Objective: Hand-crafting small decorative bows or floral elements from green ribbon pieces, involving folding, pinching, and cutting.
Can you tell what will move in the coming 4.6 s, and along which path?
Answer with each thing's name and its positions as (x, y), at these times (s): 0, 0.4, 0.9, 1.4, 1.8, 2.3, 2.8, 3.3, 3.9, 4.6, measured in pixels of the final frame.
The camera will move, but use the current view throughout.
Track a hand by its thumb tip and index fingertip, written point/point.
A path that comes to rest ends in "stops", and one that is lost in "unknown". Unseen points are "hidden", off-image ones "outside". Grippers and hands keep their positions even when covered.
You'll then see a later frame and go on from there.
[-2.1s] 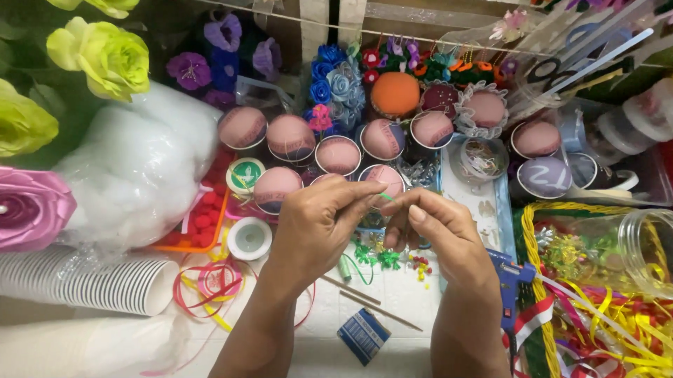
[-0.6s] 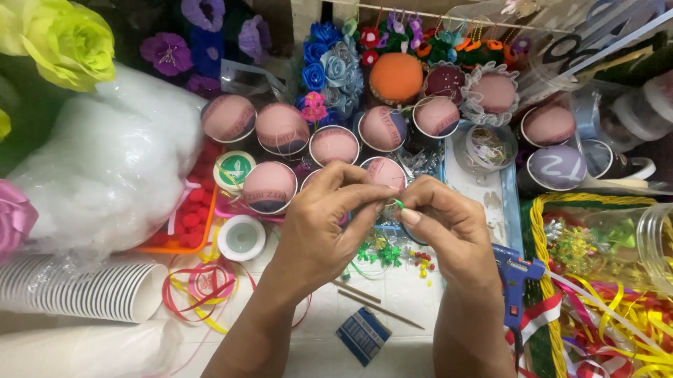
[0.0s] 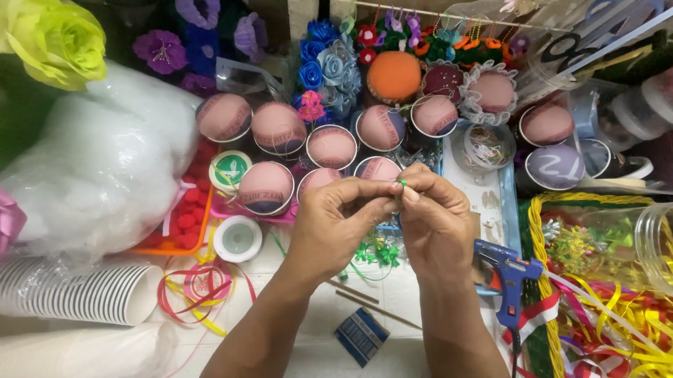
small green ribbon piece: (402, 184) (398, 181) (389, 184) (395, 194) (397, 202) (397, 203) (399, 208) (404, 204) (400, 202) (398, 205)
left hand: (393, 202)/(397, 186) (391, 198)/(395, 182) (382, 199)/(387, 195) (383, 202)/(388, 198) (383, 218)/(389, 217) (384, 219)/(391, 218) (386, 225)/(396, 218) (392, 219)/(402, 214) (394, 216)/(400, 213) (388, 203)/(397, 218)
right hand: (409, 191)/(401, 187) (402, 190)/(395, 178) (397, 191)/(385, 180) (413, 204)/(395, 197) (417, 194)/(391, 191) (413, 198)/(390, 199) (408, 193)/(396, 198) (410, 190)/(396, 199) (408, 187)/(394, 197) (407, 190)/(395, 203)

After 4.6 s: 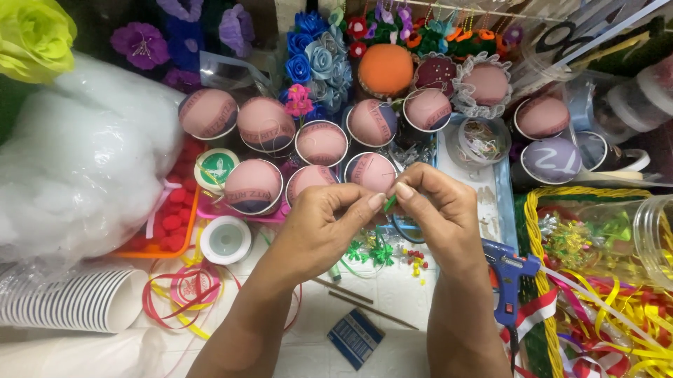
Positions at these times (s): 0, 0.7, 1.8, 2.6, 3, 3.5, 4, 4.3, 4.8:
small green ribbon piece: (390, 203) (393, 200) (391, 187) (389, 198) (390, 188) (394, 182) (392, 189) stops
left hand: (379, 200)/(389, 216) (382, 215)/(390, 208) (380, 199)/(385, 197) (383, 201)/(389, 203) (380, 197)/(387, 199) (378, 196)/(386, 197) (379, 204)/(389, 204) (377, 206)/(384, 213) (374, 197)/(386, 203)
right hand: (399, 187)/(387, 201) (406, 184)/(391, 197) (408, 183)/(385, 182) (394, 187)/(389, 200) (402, 185)/(388, 187) (391, 186)/(380, 188) (397, 182)/(390, 189) stops

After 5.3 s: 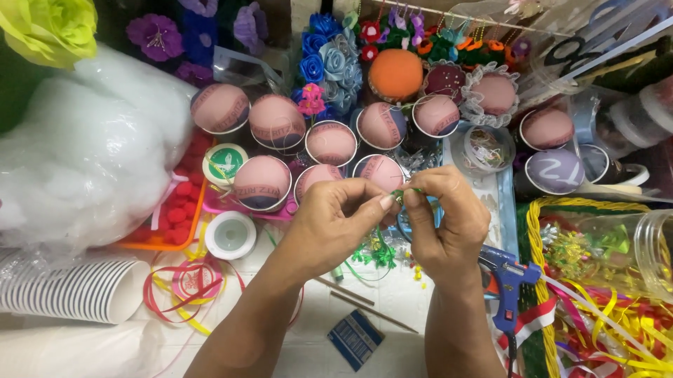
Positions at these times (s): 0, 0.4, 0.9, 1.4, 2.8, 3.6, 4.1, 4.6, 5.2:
small green ribbon piece: (400, 195) (391, 193) (392, 191) (381, 188) (381, 186) (390, 189) (395, 192) (396, 193) (391, 183)
left hand: (389, 201)/(399, 210) (386, 193)/(396, 203) (385, 193)/(396, 200) (384, 185)/(399, 190) (379, 200)/(381, 160) (383, 203)/(389, 160) (389, 206)/(392, 189) (389, 208)/(395, 193) (386, 194)/(391, 195)
right hand: (411, 185)/(404, 190) (400, 190)/(395, 193) (402, 187)/(398, 191) (390, 192)/(385, 190) (394, 186)/(384, 181) (389, 186)/(384, 195) (404, 180)/(399, 189) (404, 177)/(401, 188) (409, 181)/(394, 181)

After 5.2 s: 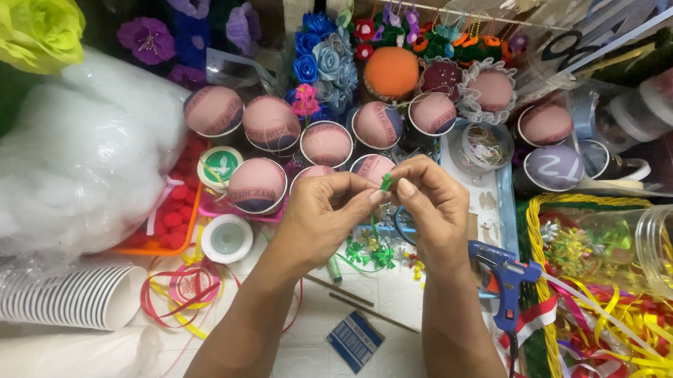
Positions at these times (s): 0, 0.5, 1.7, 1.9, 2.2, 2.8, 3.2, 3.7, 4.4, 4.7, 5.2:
small green ribbon piece: (386, 184) (387, 187) (400, 191) (398, 194) (397, 197) (400, 194) (398, 192) (383, 190) (372, 191) (369, 179) (386, 189)
left hand: (381, 195)/(386, 195) (383, 201)/(392, 198) (390, 207)/(395, 212) (384, 204)/(397, 207) (381, 205)/(402, 207) (392, 206)/(399, 214) (393, 198)/(402, 208) (382, 189)/(398, 188) (375, 189)/(387, 172) (374, 189)/(385, 169) (380, 206)/(383, 155)
right hand: (404, 181)/(389, 181) (397, 183)/(389, 189) (405, 179)/(399, 189) (404, 179)/(397, 188) (409, 178)/(403, 186) (411, 176)/(406, 186) (401, 186)/(401, 190) (386, 187)/(383, 191) (386, 188)/(368, 174) (398, 187)/(389, 162) (384, 193)/(377, 194)

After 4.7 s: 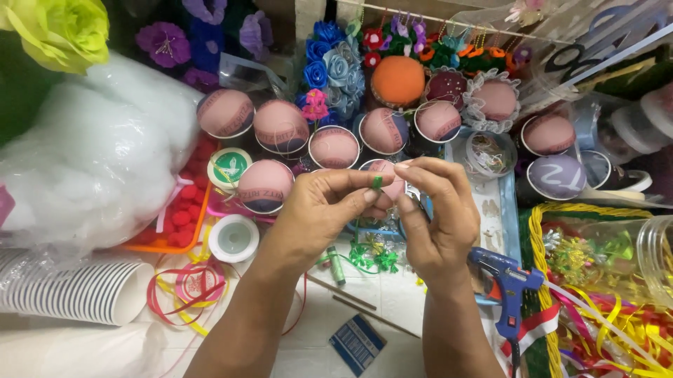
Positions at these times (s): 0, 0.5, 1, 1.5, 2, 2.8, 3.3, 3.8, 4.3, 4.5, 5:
small green ribbon piece: (376, 184) (392, 193) (410, 203) (411, 199) (411, 199) (406, 198) (392, 194) (383, 187) (380, 188) (384, 188) (388, 194)
left hand: (381, 194)/(392, 174) (387, 210)/(390, 160) (399, 219)/(401, 198) (402, 209)/(412, 210) (407, 216)/(407, 212) (397, 202)/(408, 206) (386, 196)/(398, 192) (387, 197)/(393, 179) (387, 197)/(393, 176) (387, 199)/(390, 165) (388, 208)/(384, 157)
right hand: (405, 192)/(396, 167) (391, 198)/(383, 198) (419, 188)/(412, 196) (414, 190)/(407, 199) (415, 186)/(408, 197) (413, 192)/(405, 200) (400, 200)/(397, 196) (403, 191)/(383, 185) (419, 190)/(404, 179) (399, 193)/(382, 193) (394, 199)/(375, 189)

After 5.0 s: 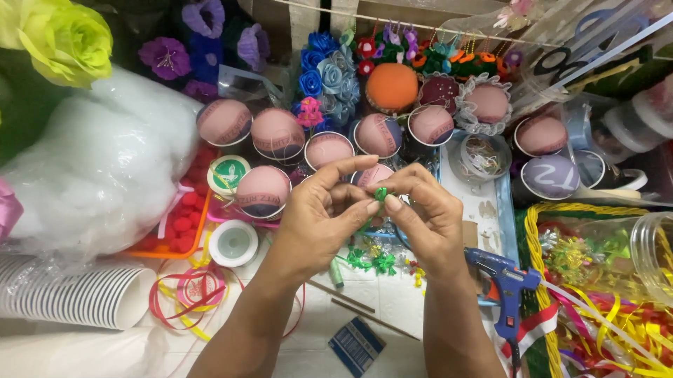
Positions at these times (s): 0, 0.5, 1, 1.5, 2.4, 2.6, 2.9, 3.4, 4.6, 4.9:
small green ribbon piece: (380, 194) (386, 199) (382, 191) (400, 194) (399, 200) (401, 202) (409, 198) (409, 205) (379, 210) (375, 203)
left hand: (381, 208)/(376, 158) (385, 210)/(383, 160) (380, 203)/(376, 152) (387, 209)/(385, 155) (396, 209)/(397, 207) (396, 216)/(403, 210) (401, 217)/(407, 214) (401, 213)/(408, 216) (386, 203)/(392, 188) (385, 200)/(390, 181)
right hand: (385, 198)/(367, 190) (392, 195)/(383, 197) (394, 197)/(372, 178) (400, 188)/(385, 189) (407, 182)/(394, 185) (411, 180)/(398, 183) (415, 178)/(403, 184) (413, 196)/(401, 196) (395, 255)/(377, 186) (416, 266)/(375, 181)

